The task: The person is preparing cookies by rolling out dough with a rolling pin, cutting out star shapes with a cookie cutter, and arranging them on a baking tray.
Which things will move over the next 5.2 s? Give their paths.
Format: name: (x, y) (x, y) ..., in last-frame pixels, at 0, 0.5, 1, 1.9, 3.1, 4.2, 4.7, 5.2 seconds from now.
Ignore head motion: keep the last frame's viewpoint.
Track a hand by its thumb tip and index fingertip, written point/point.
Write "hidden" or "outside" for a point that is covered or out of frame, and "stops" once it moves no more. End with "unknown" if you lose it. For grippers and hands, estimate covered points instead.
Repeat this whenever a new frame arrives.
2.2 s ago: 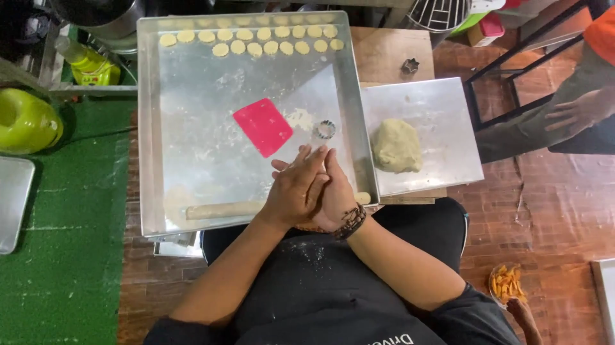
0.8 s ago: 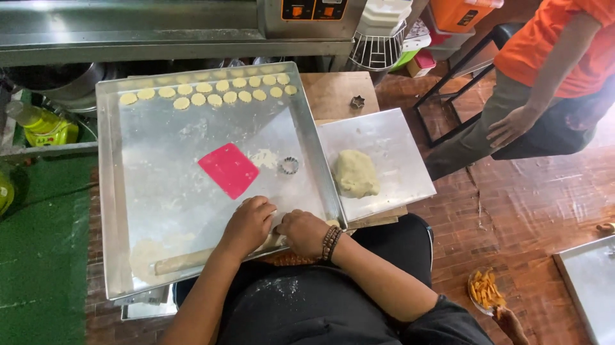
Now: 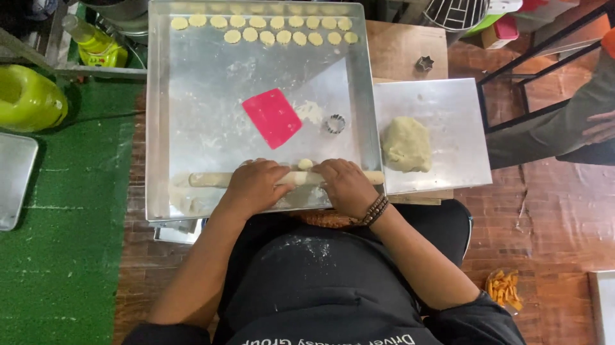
wooden rolling pin: (286, 178) (286, 170) (288, 170) (285, 146) (286, 151) (287, 151) (285, 137) (285, 130)
small piece of dough: (305, 164) (305, 164) (305, 160) (305, 152) (302, 150) (304, 151) (304, 139) (303, 133)
left hand: (291, 187)/(288, 172) (291, 176)/(287, 165) (281, 148)/(270, 135) (277, 108)/(265, 100) (286, 131)/(272, 117) (288, 129)/(273, 109) (285, 106)/(271, 88) (281, 93)/(270, 80)
right hand: (318, 184)/(315, 171) (320, 151)/(317, 139) (314, 145)/(315, 123) (313, 112)/(320, 92) (311, 131)/(321, 107) (326, 126)/(332, 102) (327, 100)/(331, 83) (327, 89)/(328, 77)

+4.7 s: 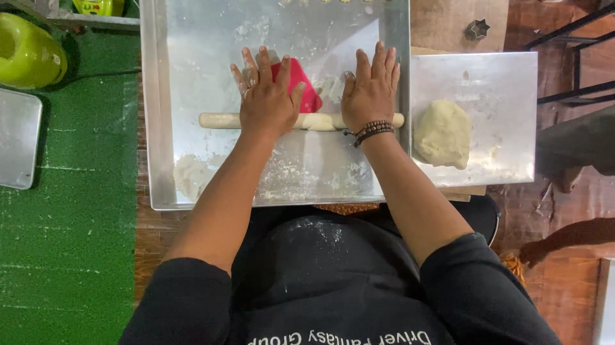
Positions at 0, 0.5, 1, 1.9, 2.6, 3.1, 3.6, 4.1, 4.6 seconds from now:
wooden rolling pin: (302, 121) (301, 111) (302, 119) (302, 126) (302, 134) (302, 141) (301, 125) (301, 108) (301, 116)
small piece of dough: (322, 122) (322, 113) (316, 120) (317, 125) (319, 127) (318, 137) (319, 135) (321, 127) (320, 128)
left hand: (302, 83)/(286, 57) (298, 65)/(285, 46) (304, 89)/(290, 66) (307, 108)/(292, 85) (308, 123)/(293, 100) (308, 136)/(294, 108) (307, 103)/(291, 73) (302, 68)/(288, 44) (306, 91)/(292, 65)
right hand: (352, 76)/(359, 53) (353, 61)/(356, 45) (320, 103)/(332, 71) (313, 139)/(328, 88) (312, 156)/(328, 101) (315, 169)/(331, 113) (321, 116)/(332, 76) (326, 77)/(335, 44) (326, 99)/(338, 63)

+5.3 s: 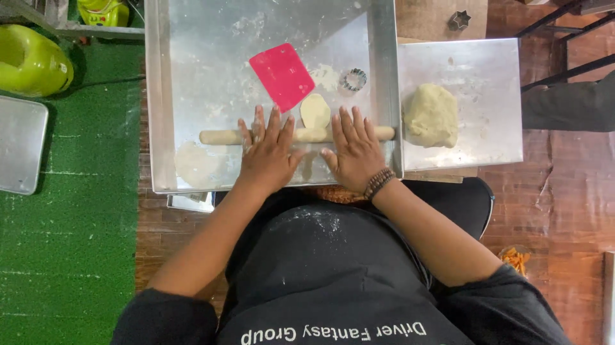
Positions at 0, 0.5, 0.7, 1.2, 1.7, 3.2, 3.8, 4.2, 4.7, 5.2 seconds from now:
wooden rolling pin: (298, 135) (298, 163) (298, 169) (292, 166) stops
metal star cookie cutter: (459, 21) (459, 21) (459, 21) (457, 22) (456, 23) (319, 111) stops
left hand: (305, 152)/(291, 120) (302, 164)/(293, 160) (302, 169)/(295, 169) (305, 173)/(298, 156) (307, 172)/(299, 155) (295, 140)/(297, 136) (302, 111)/(301, 113) stops
right hand: (320, 150)/(334, 118) (370, 99)/(371, 81) (442, 27)/(446, 18) (438, 29)/(448, 34) (451, 23)/(459, 12) (342, 104)/(339, 99) (331, 108)/(333, 110) (330, 110)/(332, 111) (330, 108)/(332, 109) (333, 105)/(333, 109)

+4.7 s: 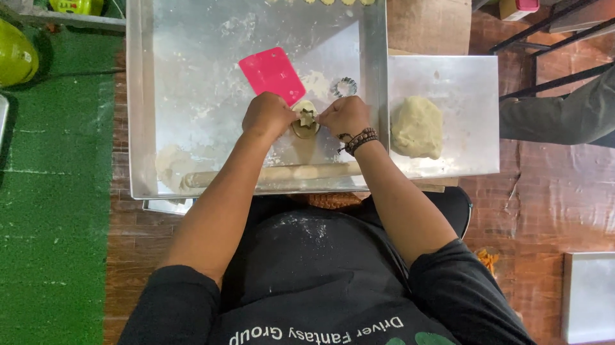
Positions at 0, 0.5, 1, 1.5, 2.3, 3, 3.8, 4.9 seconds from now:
metal star cookie cutter: (307, 118) (306, 118) (306, 117) (308, 119) (304, 117) (352, 109) (350, 114) (350, 114)
small piece of dough: (306, 121) (306, 121) (306, 121) (306, 121) (306, 121) (306, 121) (303, 121) (322, 135)
left hand: (297, 120)/(291, 121) (297, 121)/(290, 121) (298, 121)/(283, 117) (293, 120)/(287, 122) (275, 106)/(275, 95) (272, 101)/(269, 86) (245, 84)/(238, 94) (246, 85)/(239, 95)
right hand: (320, 116)/(322, 117) (323, 113)/(323, 116) (321, 115)/(324, 118) (322, 117)/(321, 119) (299, 125)/(307, 111) (349, 114)/(356, 104) (310, 107)/(303, 100) (345, 140)/(339, 139)

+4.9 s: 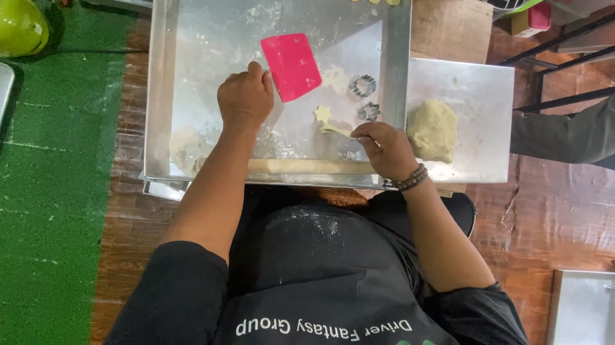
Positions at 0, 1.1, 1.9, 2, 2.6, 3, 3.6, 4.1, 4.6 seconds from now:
pink plastic dough scraper: (291, 66) (291, 67) (282, 54) (280, 54) (368, 94) (348, 133) (349, 119) (346, 120) (347, 111)
small piece of dough: (338, 129) (378, 110) stops
right hand: (360, 136)/(353, 135) (400, 80)/(398, 73) (274, 78)/(295, 48) (271, 72)/(293, 47) (376, 91)/(396, 57) (350, 128)/(372, 110) (351, 114)/(374, 99) (349, 116)/(371, 98) (351, 107)/(374, 90)

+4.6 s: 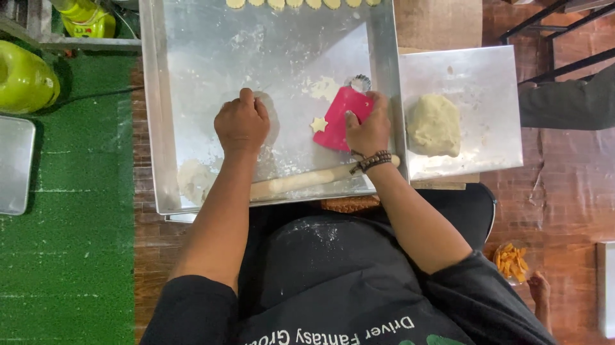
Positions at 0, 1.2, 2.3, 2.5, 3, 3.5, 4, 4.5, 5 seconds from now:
pink plastic dough scraper: (344, 119) (241, 10) (243, 61) (242, 61) (238, 56) (256, 64) (266, 68) (255, 69) (255, 69)
small piece of dough: (376, 114) (376, 114) (376, 114) (376, 114) (376, 114) (376, 114) (376, 114) (386, 106) (449, 133)
star-shaped dough cookie: (318, 125) outside outside outside outside (224, 5) stops
left hand: (256, 101)/(251, 108) (249, 106)/(248, 114) (258, 105)/(250, 106) (258, 106)/(249, 104) (252, 100)/(246, 106) (262, 105)/(250, 104) (263, 106)/(255, 110) (272, 148)/(259, 133) (286, 163)/(280, 146)
right hand: (347, 114)/(367, 93) outside outside outside (233, 3)/(213, 10) (394, 42)/(388, 37) (425, 125)/(423, 115) (386, 112)/(382, 99) (470, 128)/(463, 116)

